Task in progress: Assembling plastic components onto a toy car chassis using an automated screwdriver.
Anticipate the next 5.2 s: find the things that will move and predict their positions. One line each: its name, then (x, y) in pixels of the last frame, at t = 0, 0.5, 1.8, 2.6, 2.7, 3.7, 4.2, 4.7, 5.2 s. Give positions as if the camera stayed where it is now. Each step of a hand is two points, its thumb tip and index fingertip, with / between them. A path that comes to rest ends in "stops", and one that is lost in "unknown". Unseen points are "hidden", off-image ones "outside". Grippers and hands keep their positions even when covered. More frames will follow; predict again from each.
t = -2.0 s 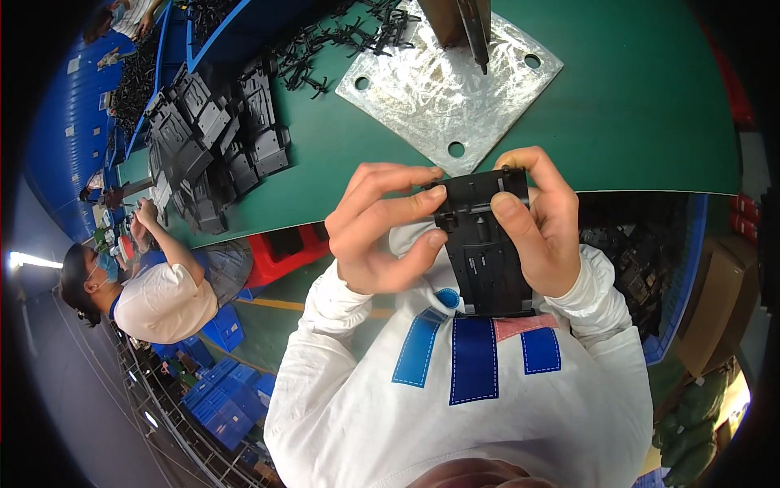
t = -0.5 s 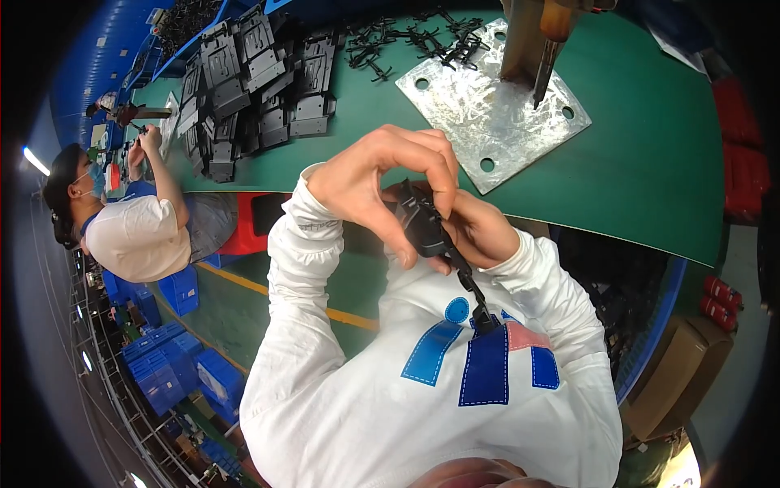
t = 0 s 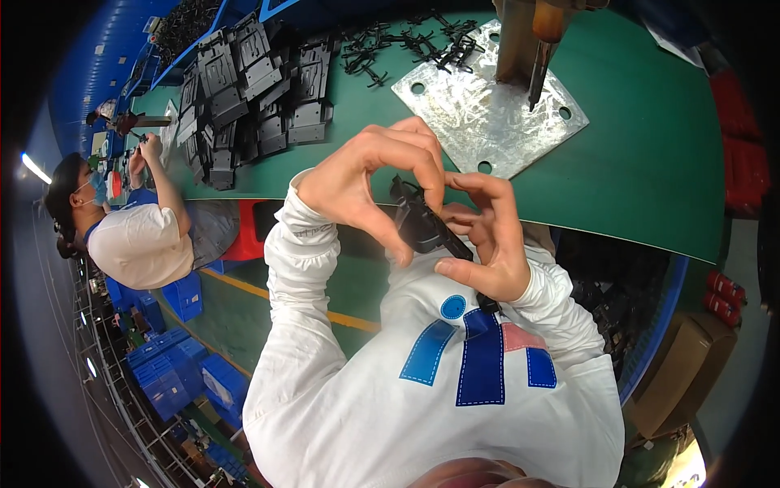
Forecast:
black plastic toy car chassis: (441, 242) (442, 243) (540, 209) (542, 200) stops
left hand: (400, 272)/(424, 208) (416, 287)/(450, 175) (488, 158)/(479, 131) (486, 143)/(473, 124) stops
right hand: (439, 271)/(452, 172) (447, 271)/(430, 220) (558, 156)/(511, 143) (557, 146)/(505, 130) (557, 145)/(504, 130) (557, 144)/(500, 135) (557, 142)/(503, 131) stops

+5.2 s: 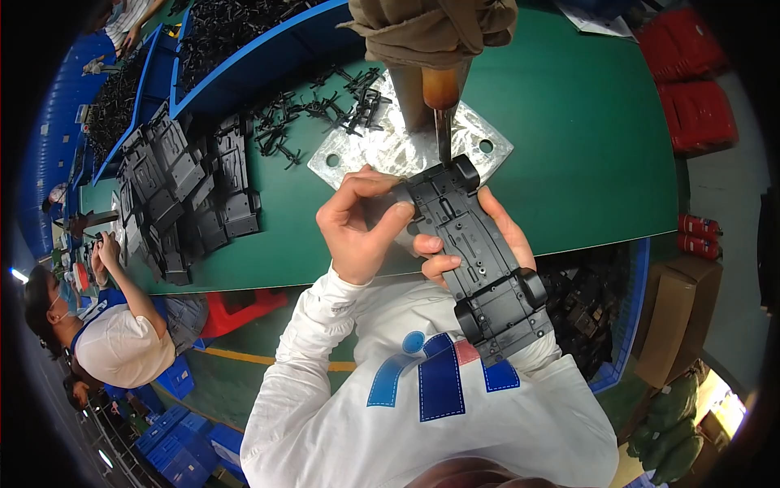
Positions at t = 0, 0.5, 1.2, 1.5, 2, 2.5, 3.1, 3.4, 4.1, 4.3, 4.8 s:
black plastic toy car chassis: (474, 250) (475, 250) (474, 251) (474, 252) (473, 249) (484, 247) (490, 248) stops
left hand: (405, 205)/(392, 190) (405, 205)/(392, 190) (405, 206)/(392, 191) (405, 206)/(392, 191) (405, 205)/(392, 190) (421, 212)/(409, 184) (435, 205)/(424, 174) (434, 201)/(424, 171) stops

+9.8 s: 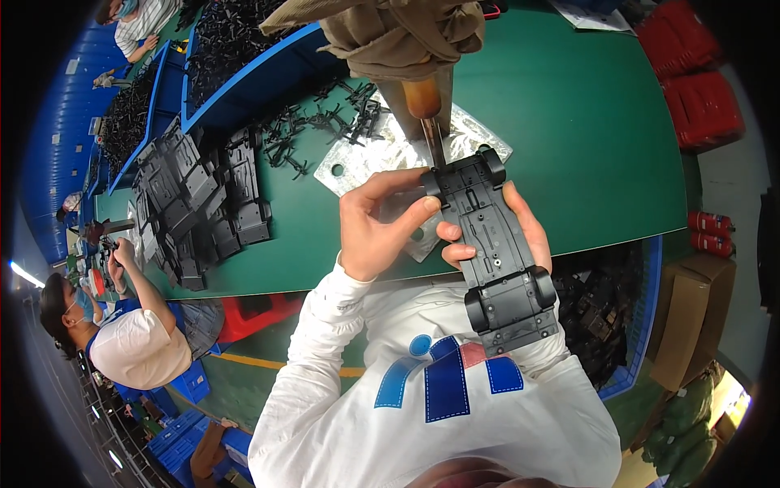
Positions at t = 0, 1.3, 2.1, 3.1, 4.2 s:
black plastic toy car chassis: (492, 245) (493, 260) (501, 284) (508, 394) (491, 287)
right hand: (508, 181)/(454, 182) (502, 201)/(457, 203) (526, 228)/(466, 221) (576, 385)/(544, 394) (520, 233)/(443, 246)

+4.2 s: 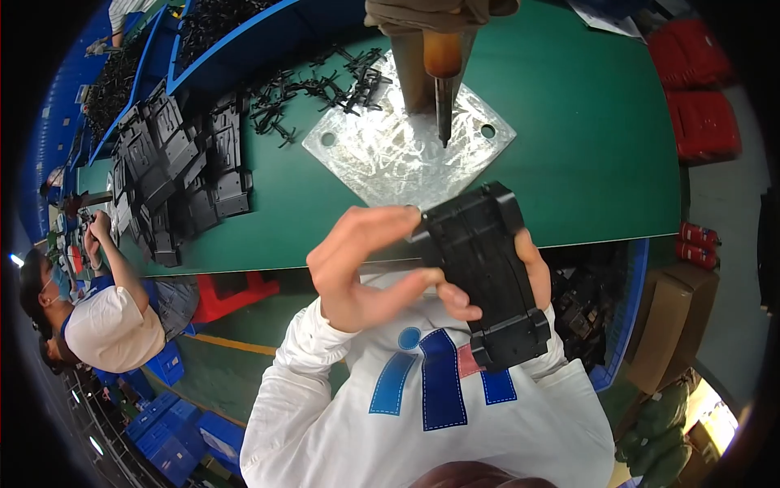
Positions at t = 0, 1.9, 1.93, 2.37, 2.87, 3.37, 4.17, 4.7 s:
black plastic toy car chassis: (490, 276) (488, 269) (487, 269) (468, 238) (461, 218) (460, 212) (458, 210) (452, 208)
left hand: (428, 267)/(411, 222) (433, 246)/(418, 203) (434, 246)/(418, 202) (407, 208)/(397, 165) (403, 176)/(393, 144) (404, 167)/(396, 132) (401, 168)/(393, 133) (395, 170)/(389, 131)
right hand: (523, 219)/(439, 228) (514, 208)/(445, 217) (513, 209)/(445, 217) (498, 200)/(440, 193) (486, 179)/(426, 177) (488, 175)/(427, 170) (485, 174)/(424, 169) (479, 172)/(423, 164)

